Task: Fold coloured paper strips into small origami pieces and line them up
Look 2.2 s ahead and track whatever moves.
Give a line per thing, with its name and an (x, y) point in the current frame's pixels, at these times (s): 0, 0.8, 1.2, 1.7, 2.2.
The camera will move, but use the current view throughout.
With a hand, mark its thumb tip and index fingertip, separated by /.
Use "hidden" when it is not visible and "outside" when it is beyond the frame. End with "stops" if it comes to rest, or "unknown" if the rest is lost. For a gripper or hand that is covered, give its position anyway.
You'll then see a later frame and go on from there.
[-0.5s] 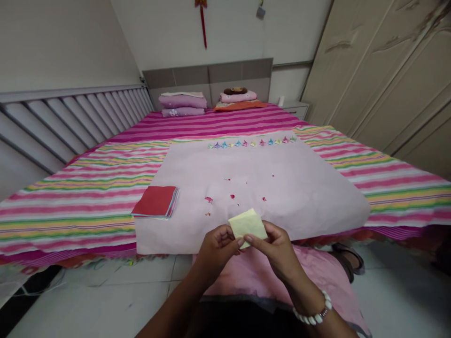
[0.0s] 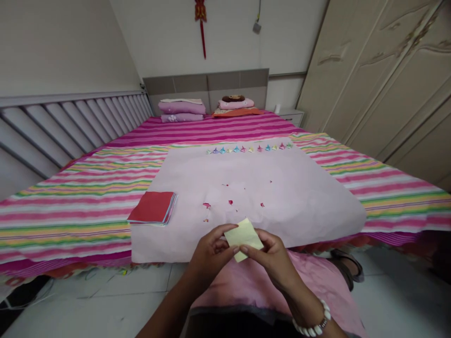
left hand: (241, 247)/(236, 227) (241, 248)/(237, 233) (234, 245)/(235, 242) (233, 242)/(236, 239) (239, 251)/(238, 234)
right hand: (240, 246)/(239, 237) (244, 241)/(241, 235) (248, 246)/(245, 241) stops

